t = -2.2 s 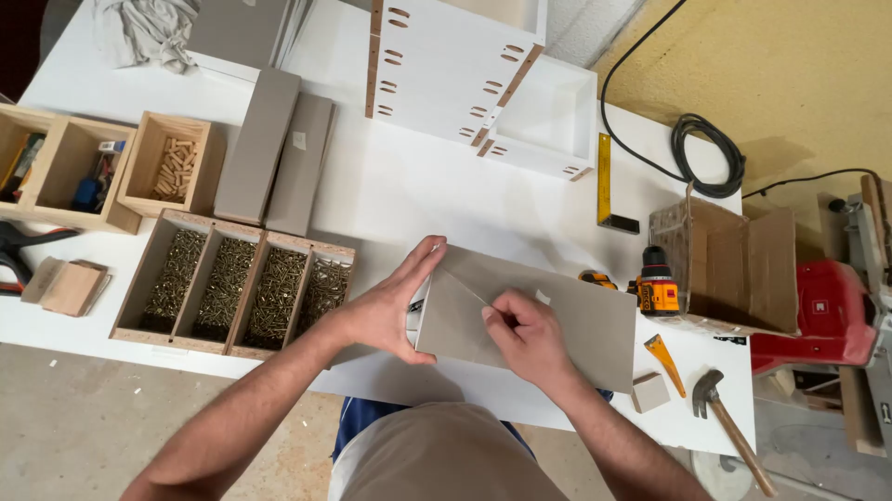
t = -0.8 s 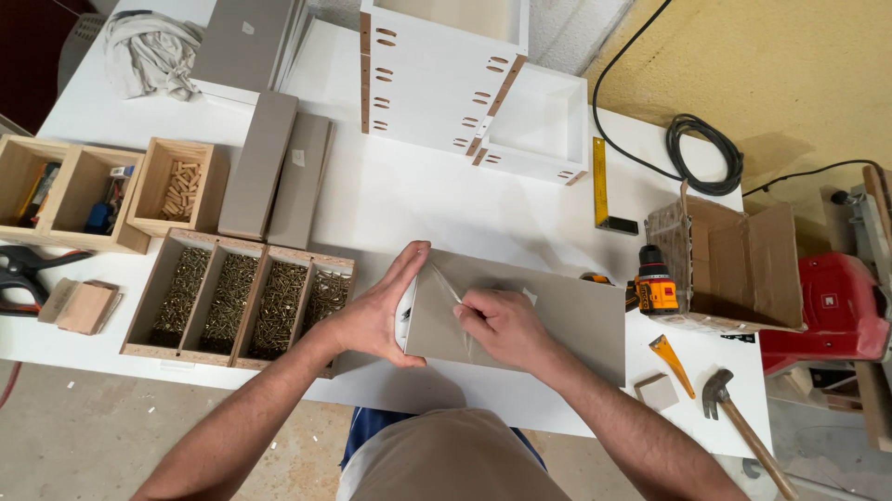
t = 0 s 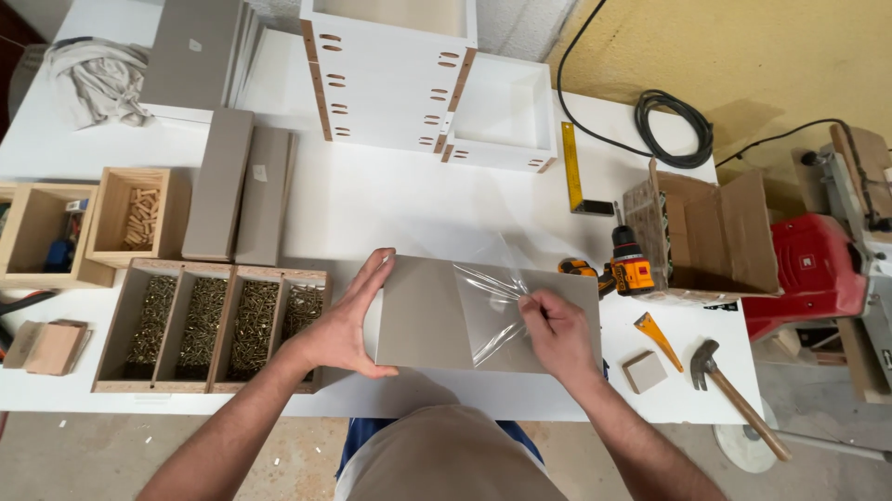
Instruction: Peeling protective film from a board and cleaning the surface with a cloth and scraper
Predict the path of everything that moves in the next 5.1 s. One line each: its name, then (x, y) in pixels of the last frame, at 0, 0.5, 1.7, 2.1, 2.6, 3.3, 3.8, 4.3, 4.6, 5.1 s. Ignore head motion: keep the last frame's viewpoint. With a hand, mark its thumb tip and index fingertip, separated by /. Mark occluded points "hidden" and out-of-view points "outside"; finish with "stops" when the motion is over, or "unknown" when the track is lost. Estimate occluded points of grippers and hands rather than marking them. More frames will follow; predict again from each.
clear protective plastic film: (495, 306) (582, 318) (542, 356) (530, 352) (526, 350) (534, 326) stops
left hand: (390, 379)/(390, 258) (392, 382)/(398, 263) (379, 382)/(385, 263) (381, 384)/(384, 264) (384, 384)/(385, 266) (383, 391)/(389, 263) (529, 391)/(520, 338) (534, 415)/(517, 344) (546, 413)/(488, 329) (556, 418)/(491, 325)
right hand: (527, 302)/(529, 322) (634, 308)/(623, 317) (527, 374)/(531, 357) (524, 365)/(532, 361) (522, 357)/(525, 351) (543, 334)/(545, 335) (544, 331)/(555, 340) stops

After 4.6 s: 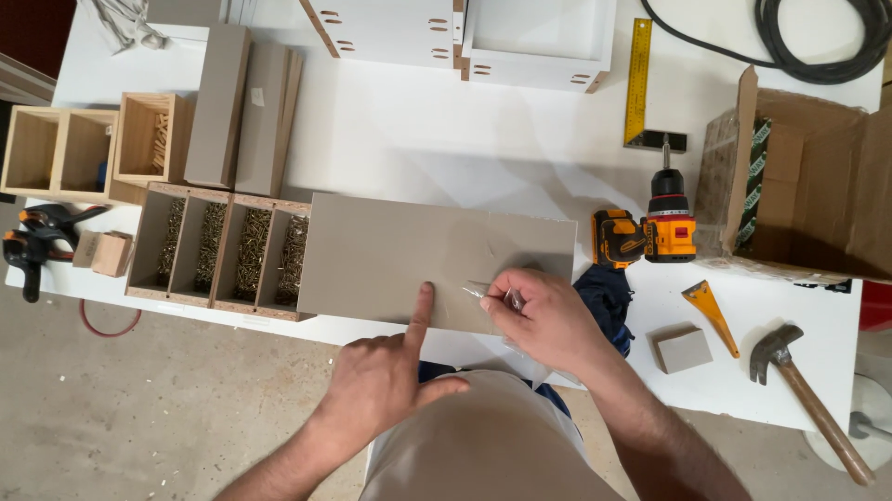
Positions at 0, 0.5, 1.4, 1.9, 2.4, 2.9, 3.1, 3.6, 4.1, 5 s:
clear protective plastic film: (482, 292) (480, 292) (482, 289) (482, 290) (480, 292) (470, 293) (488, 283) (531, 257) (563, 260) (559, 266)
left hand: (469, 390)/(422, 288) (478, 398)/(429, 284) (450, 354)/(443, 320) (452, 345)/(441, 310) (445, 387)/(435, 372) (411, 346)/(442, 216) (405, 341)/(445, 218) (409, 338)/(448, 220) (409, 339)/(446, 222) (411, 345)/(447, 229)
right hand: (486, 303)/(500, 313) (485, 303)/(497, 310) (487, 303)/(498, 310) (487, 302)/(499, 307) (487, 303)/(498, 310) (465, 307)/(493, 309) (481, 295)/(502, 303) (561, 269)/(571, 289) (604, 263)/(611, 285) (591, 269)/(599, 261)

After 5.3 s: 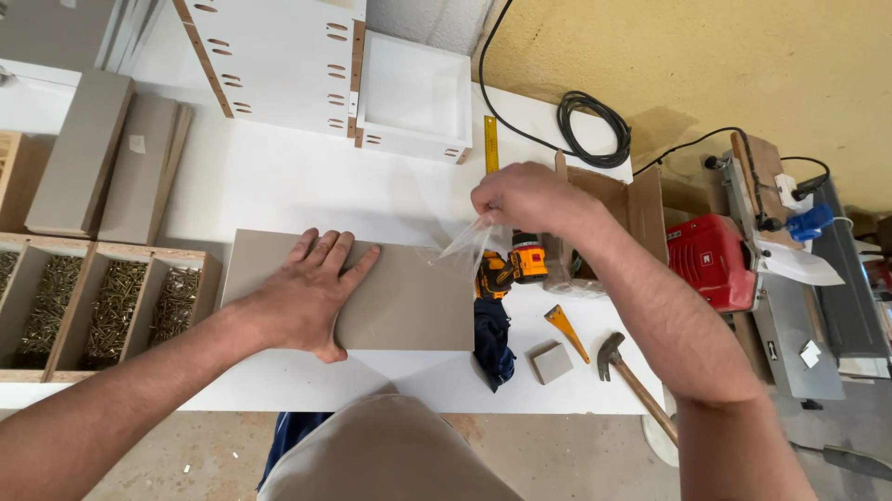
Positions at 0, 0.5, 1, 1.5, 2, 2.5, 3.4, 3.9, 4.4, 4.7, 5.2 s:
clear protective plastic film: (471, 244) (438, 212) (274, 70) (472, 330) (513, 443) (611, 385) (616, 341) (581, 328) stops
dark navy cloth: (492, 342) (492, 342) (492, 342) (492, 342) (492, 342) (492, 342) (492, 342) (497, 345) (541, 354) (538, 376) (508, 421)
left hand: (341, 363)/(373, 253) (337, 362)/(372, 249) (340, 360)/(369, 247) (496, 407)/(502, 321) (556, 418)/(567, 413) (606, 364)/(610, 362) (604, 339)/(583, 341) (502, 344)/(468, 346) (548, 381)/(528, 349) (521, 387)/(514, 367) (516, 401)/(503, 400)
right hand: (483, 216)/(485, 221) (435, 168)/(446, 165) (341, 63)/(328, 57) (477, 321)/(461, 330) (533, 419)/(531, 422) (645, 382)/(636, 354) (642, 330)/(625, 357) (609, 325)/(605, 317) (570, 342)/(539, 346) (558, 348)/(546, 342) (514, 400)/(540, 392)

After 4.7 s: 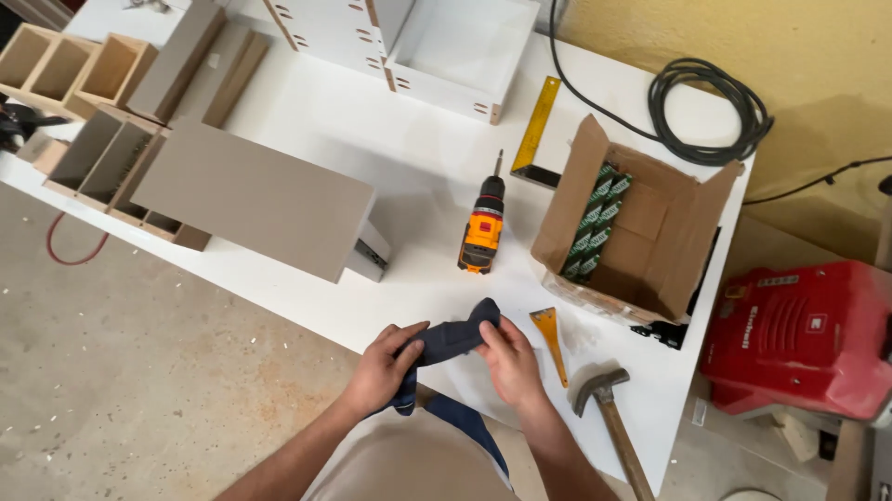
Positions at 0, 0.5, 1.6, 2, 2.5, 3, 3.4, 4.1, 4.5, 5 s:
gray laminated drawer front board: (258, 198) (258, 198) (256, 192) (252, 191) (251, 191) (246, 191) (240, 190) (235, 184) (236, 181) (208, 174)
dark navy cloth: (443, 342) (367, 363) (349, 251) (354, 233) (365, 176) (341, 253) (364, 304) (366, 242) (385, 186) (380, 175)
left hand: (417, 344)/(425, 323) (381, 346)/(370, 340) (283, 272)/(340, 169) (284, 269)/(343, 171) (289, 269)/(346, 173) (292, 271)/(347, 174) (287, 270)/(344, 175) (286, 267)/(344, 175) (288, 267)/(346, 173) (161, 211)/(173, 236)
right hand: (482, 323)/(474, 313) (395, 350)/(421, 353) (337, 278)/(323, 268) (354, 250)/(343, 245) (377, 189)/(365, 179) (349, 276)/(336, 268) (399, 279)/(399, 275) (362, 231)/(380, 220) (384, 178)/(397, 168) (393, 181)/(401, 174)

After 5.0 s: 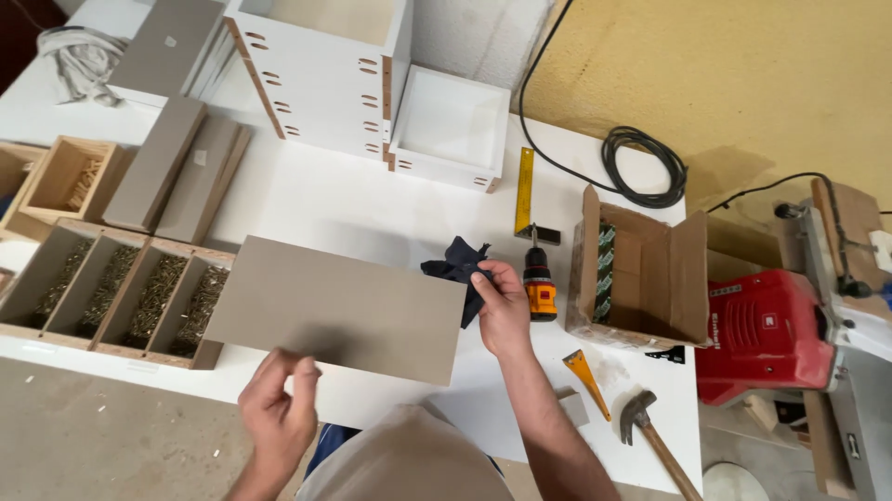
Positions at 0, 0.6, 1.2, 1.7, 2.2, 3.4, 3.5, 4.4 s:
dark navy cloth: (463, 271) (450, 366) (439, 355) (432, 380) (426, 334) (392, 219) (408, 247) (407, 276)
left hand: (305, 360)/(314, 383) (281, 288)/(293, 279) (279, 257)/(246, 233) (275, 206)/(282, 233) (286, 203)/(298, 208) (310, 205)/(313, 211) (311, 206)/(313, 212) (321, 206)/(319, 212)
right hand: (477, 275)/(482, 268) (459, 344)/(460, 335) (442, 364)/(446, 338) (431, 383)/(432, 361) (411, 324)/(416, 320) (412, 216)/(414, 212) (435, 263)/(436, 257) (394, 252)/(399, 241)

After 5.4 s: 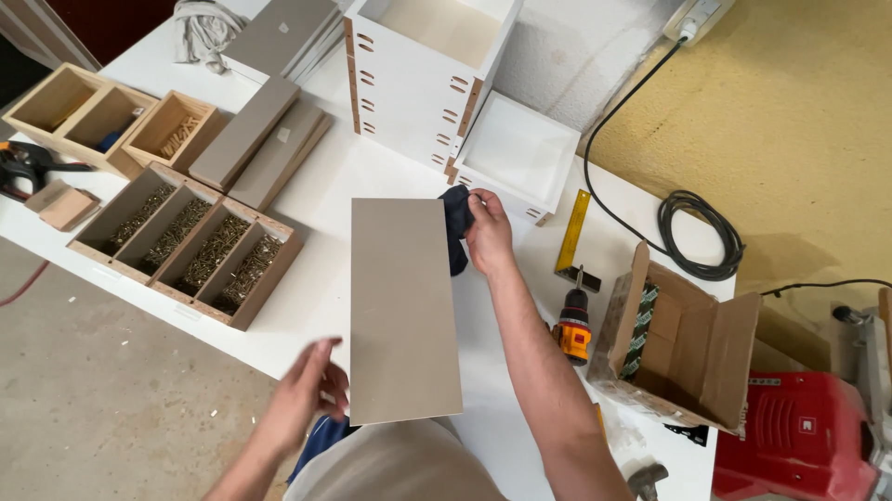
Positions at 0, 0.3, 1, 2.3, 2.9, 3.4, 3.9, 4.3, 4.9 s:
gray laminated drawer front board: (403, 306) (400, 304) (382, 296) (390, 288) (389, 298) (389, 298) (371, 292) (374, 291) (356, 274)
dark navy cloth: (457, 223) (453, 206) (493, 356) (488, 242) (540, 388) (489, 442) (396, 359) (390, 356) (375, 360)
left hand: (322, 343)/(345, 341) (298, 371)/(326, 357) (299, 222)/(294, 219) (437, 356)/(474, 258) (557, 415)/(554, 319) (493, 433)/(482, 435) (310, 369)/(332, 247) (312, 362)/(339, 248) (300, 362)/(309, 234)
right hand: (472, 196)/(472, 194) (479, 204)/(481, 201) (524, 339)/(527, 329) (492, 229)/(493, 227) (571, 356)/(567, 347) (501, 436)/(491, 435) (352, 365)/(344, 347) (347, 353)/(337, 323) (360, 364)/(369, 367)

